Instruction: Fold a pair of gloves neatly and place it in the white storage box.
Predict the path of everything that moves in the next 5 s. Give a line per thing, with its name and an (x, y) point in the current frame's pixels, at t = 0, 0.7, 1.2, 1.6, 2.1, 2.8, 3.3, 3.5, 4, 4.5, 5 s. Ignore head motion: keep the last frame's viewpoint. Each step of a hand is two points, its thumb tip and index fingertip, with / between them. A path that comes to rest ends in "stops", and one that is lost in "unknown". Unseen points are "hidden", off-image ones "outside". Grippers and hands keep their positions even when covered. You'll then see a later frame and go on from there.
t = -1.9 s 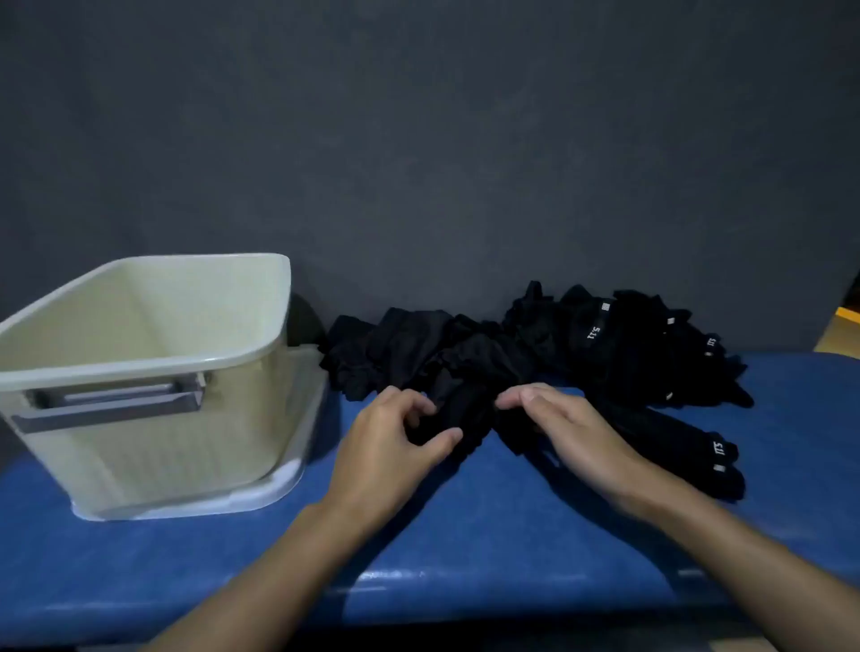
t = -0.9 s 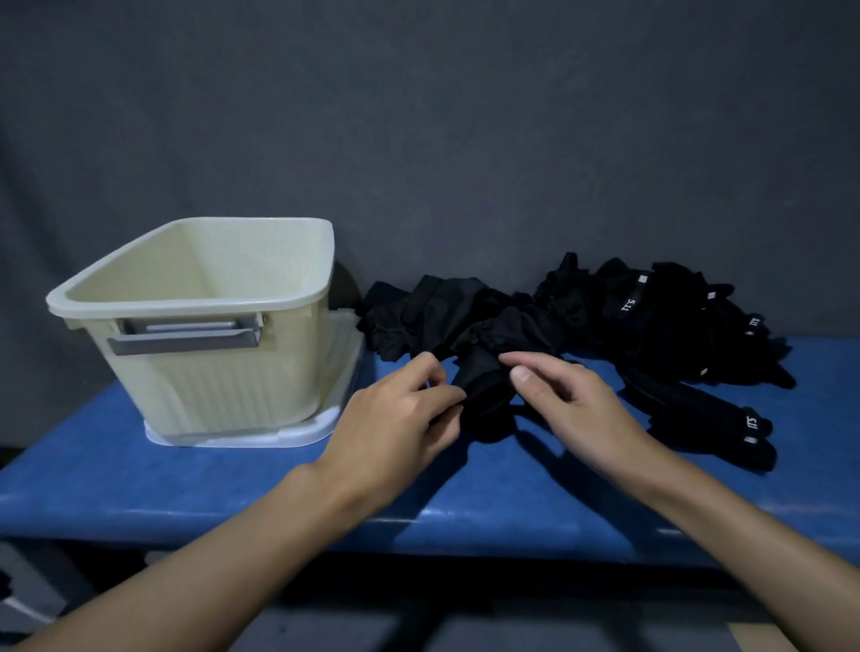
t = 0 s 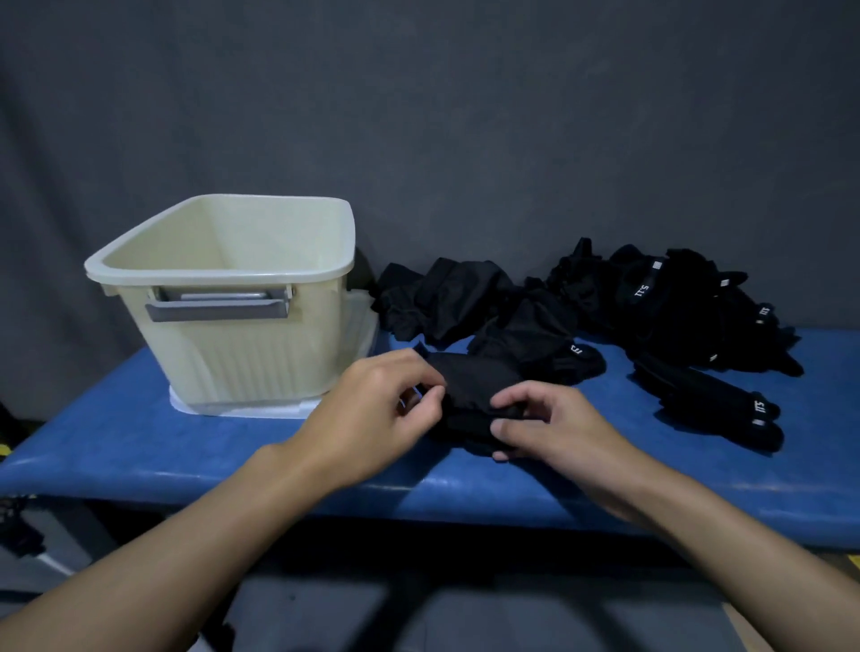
black fingerless glove: (466, 399) (476, 420) (470, 419) (478, 425) (490, 428) (481, 438) stops
black fingerless glove: hidden hidden hidden hidden hidden hidden hidden hidden hidden (525, 290) (532, 245)
black fingerless glove: (540, 339) (540, 339) (540, 339) (540, 339) (540, 339) (540, 339) (540, 339) (540, 339) (546, 333) (553, 344) (558, 337)
left hand: (442, 385)/(446, 388) (470, 428)/(463, 372) (472, 449)/(464, 383) (471, 433)/(467, 381) (486, 467)/(478, 388) (534, 380)/(528, 344) (546, 378)/(543, 358) (545, 384)/(545, 370) (533, 355)/(539, 307) (522, 305)/(532, 238) (490, 242)/(496, 228)
right hand: (484, 423)/(485, 409) (492, 413)/(489, 365) (485, 439)/(473, 383) (497, 435)/(478, 384) (514, 467)/(505, 399) (551, 413)/(542, 371) (578, 390)/(567, 357) (571, 388)/(557, 359) (556, 366)/(538, 331) (557, 305)/(537, 268) (563, 264)/(557, 204)

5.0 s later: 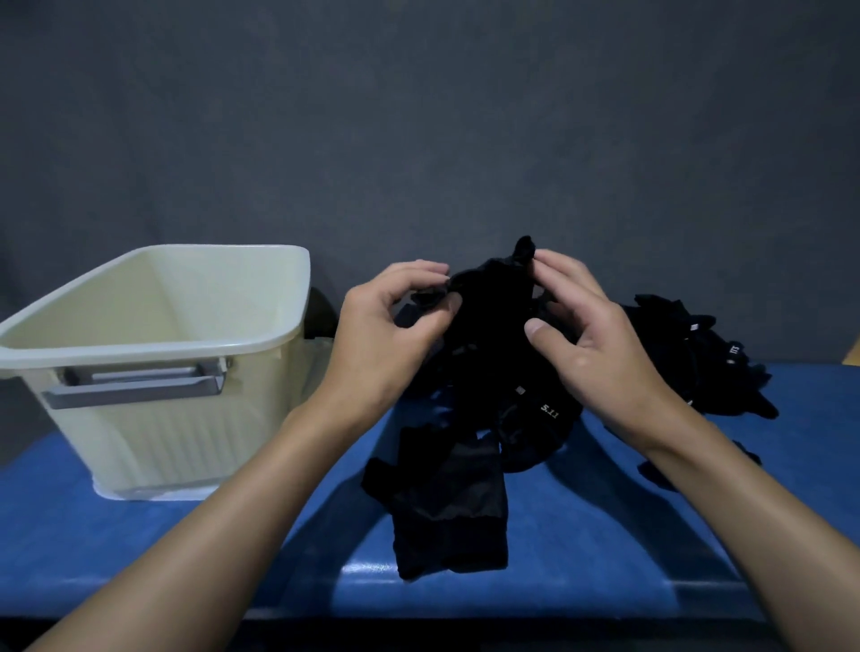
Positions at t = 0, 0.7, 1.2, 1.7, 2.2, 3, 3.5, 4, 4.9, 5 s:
black fingerless glove: (450, 500) (450, 500) (450, 500) (450, 500) (450, 500) (450, 500) (450, 500) (450, 500) (450, 500) (437, 527)
black fingerless glove: (493, 302) (536, 278) (630, 270) (635, 267) (558, 307) (444, 382) (436, 387) (452, 360) (411, 367) (403, 367)
black fingerless glove: (524, 403) (530, 405) (531, 429) (531, 429) (531, 429) (531, 429) (517, 436) (591, 383) (602, 415) (602, 415)
left hand: (450, 300)/(455, 285) (486, 371)/(495, 346) (506, 364)/(513, 327) (523, 320)/(528, 292) (505, 308)/(493, 267) (429, 358)/(432, 323) (424, 355)/(425, 313) (433, 328)/(426, 281) (392, 337)/(387, 294) (382, 338)/(376, 290)
right hand: (527, 321)/(517, 259) (563, 306)/(576, 252) (637, 291)/(651, 238) (648, 272)/(674, 224) (591, 322)/(610, 258) (511, 404)/(516, 345) (519, 425)/(528, 368) (625, 366)/(649, 321) (465, 518)/(454, 473) (450, 542)/(437, 501)

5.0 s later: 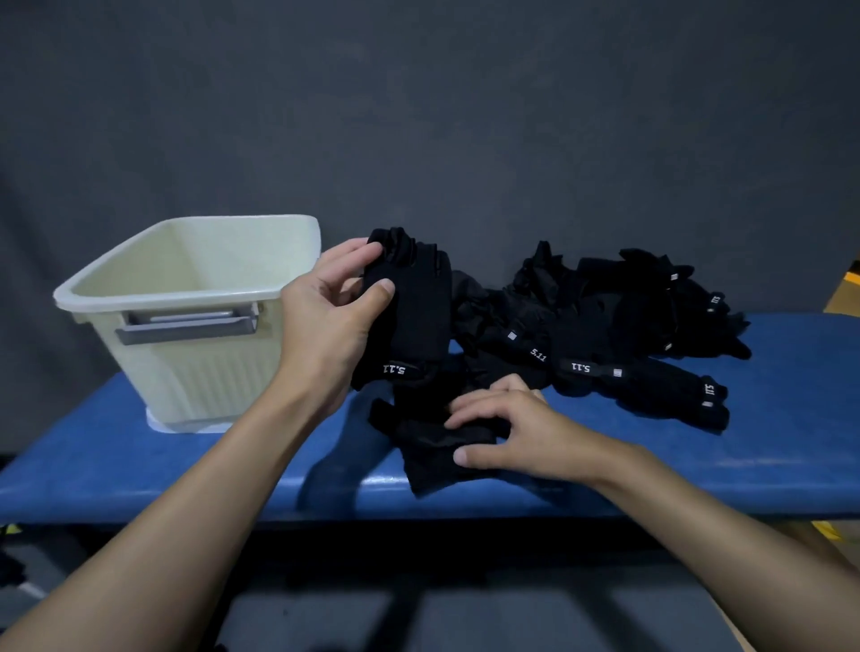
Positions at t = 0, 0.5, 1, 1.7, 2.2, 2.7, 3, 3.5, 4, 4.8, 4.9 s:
black fingerless glove: (441, 446) (411, 488) (411, 488) (411, 488) (411, 488) (411, 488) (411, 488) (411, 488) (395, 486) (370, 483) (368, 480)
black fingerless glove: (407, 309) (406, 351) (444, 367) (439, 361) (431, 421) (431, 420) (433, 424) (428, 424) stops
left hand: (388, 284)/(381, 243) (378, 315)/(371, 273) (387, 351)/(373, 309) (388, 347)/(380, 321) (393, 403)/(387, 381) (409, 410)/(388, 387) (426, 427)/(403, 400) (421, 435)/(396, 384) (414, 491)/(416, 404) (367, 442)/(368, 428) (366, 438)/(372, 424)
right hand: (452, 457)/(440, 427) (455, 362)/(470, 310) (477, 358)/(473, 315) (476, 357)/(465, 310) (436, 427)/(436, 380) (442, 427)/(451, 404) (448, 444)/(454, 416) (445, 474)/(430, 423) (451, 484)/(428, 426) (424, 470)/(408, 416) (419, 493)/(400, 430)

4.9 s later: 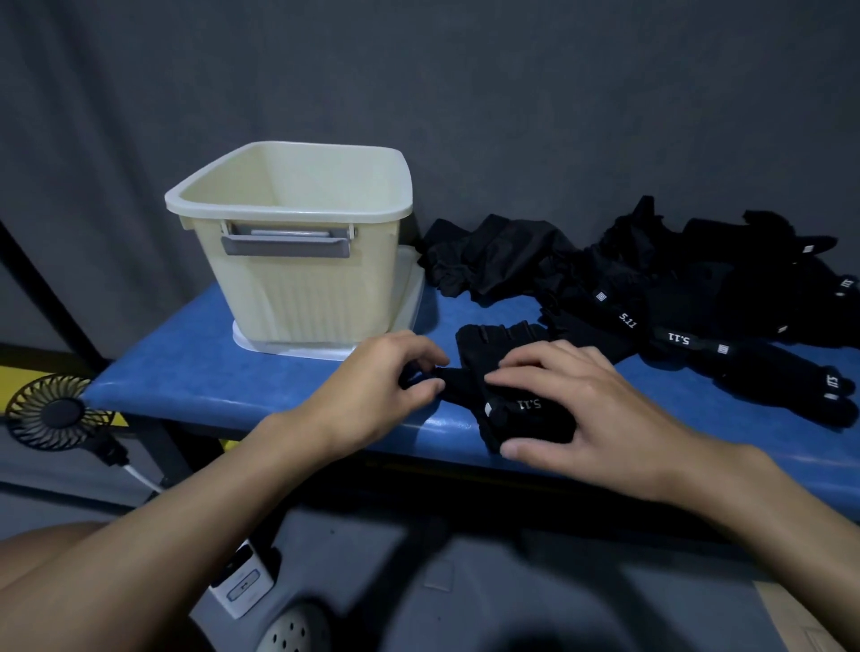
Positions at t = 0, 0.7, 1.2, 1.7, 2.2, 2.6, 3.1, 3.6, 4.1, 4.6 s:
black fingerless glove: (497, 410) (497, 384) (527, 393) (540, 397) (541, 388) (554, 372) (538, 364) (528, 351) (523, 357) (526, 361)
black fingerless glove: (508, 379) (505, 364) (518, 380) (514, 375) (515, 370) (526, 372) (515, 365) (512, 359) (508, 366) (514, 372)
left hand: (442, 381)/(448, 368) (485, 382)/(481, 338) (500, 401)/(506, 348) (499, 429)/(502, 383) (508, 443)/(517, 356) (503, 397)/(511, 334) (495, 349)/(492, 324) (487, 338)/(476, 328) (488, 344)/(493, 325) (492, 355)/(498, 336)
right hand: (503, 440)/(483, 375) (506, 402)/(481, 384) (549, 395)/(523, 352) (549, 386)/(527, 355) (550, 407)/(533, 371) (544, 407)/(529, 351) (540, 346)/(536, 341) (536, 318)/(526, 334) (511, 349)/(518, 323) (511, 364)/(512, 322)

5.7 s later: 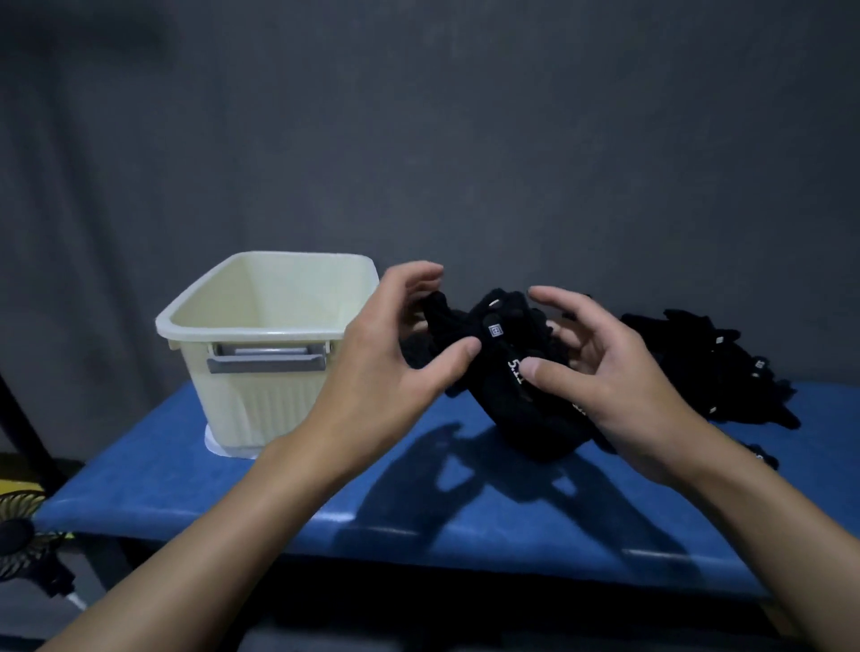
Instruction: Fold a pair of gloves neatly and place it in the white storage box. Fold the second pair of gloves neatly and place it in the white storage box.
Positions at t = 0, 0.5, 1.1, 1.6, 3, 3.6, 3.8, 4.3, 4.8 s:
black fingerless glove: (517, 376) (373, 245) (279, 257) (285, 325) (278, 359) (276, 357) (276, 357) (271, 354) (283, 323)
black fingerless glove: (515, 370) (377, 242) (281, 255) (286, 324) (278, 358) (276, 356) (277, 356) (272, 352) (283, 322)
left hand: (478, 343)/(449, 277) (357, 188)/(301, 143) (255, 215)/(230, 180) (207, 265)/(230, 266) (202, 276)/(230, 271) (202, 277)/(228, 272) (201, 277)/(229, 272) (202, 272)/(228, 273) (263, 227)/(276, 231)
right hand: (517, 372)/(523, 296) (385, 260)/(402, 173) (278, 244)/(281, 195) (280, 309)/(284, 282) (269, 360)/(268, 333) (270, 367)/(272, 335) (270, 368)/(272, 341) (264, 352)/(265, 322) (296, 292)/(298, 256)

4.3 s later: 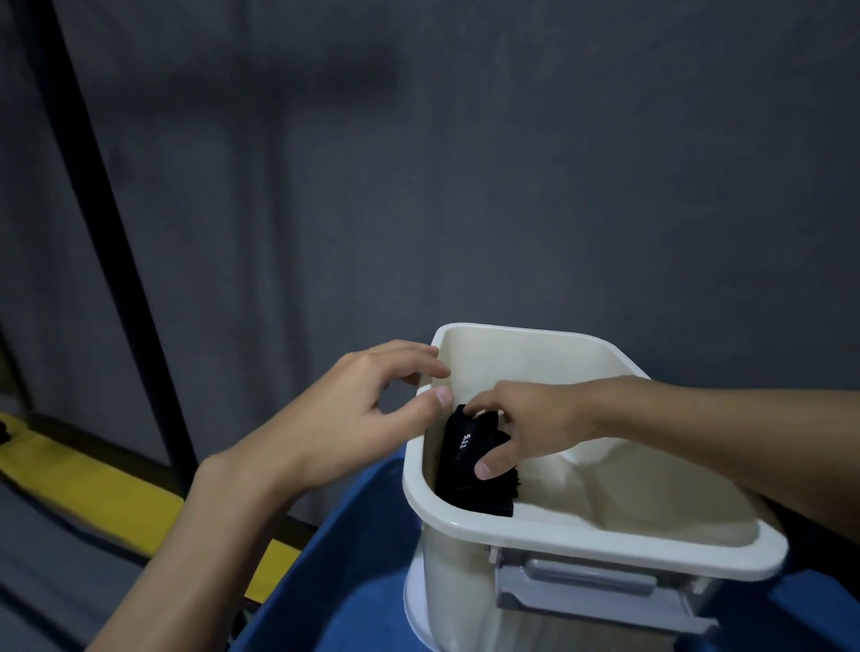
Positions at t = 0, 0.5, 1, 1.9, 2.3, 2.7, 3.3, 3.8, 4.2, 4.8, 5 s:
black fingerless glove: (474, 467) (504, 432) stops
black fingerless glove: (474, 464) (502, 430) stops
left hand: (449, 386)/(458, 371) (600, 348)/(578, 338) outside outside outside outside outside outside outside outside outside
right hand: (472, 469)/(460, 413) (593, 436)/(562, 357) outside outside outside outside outside outside outside outside outside

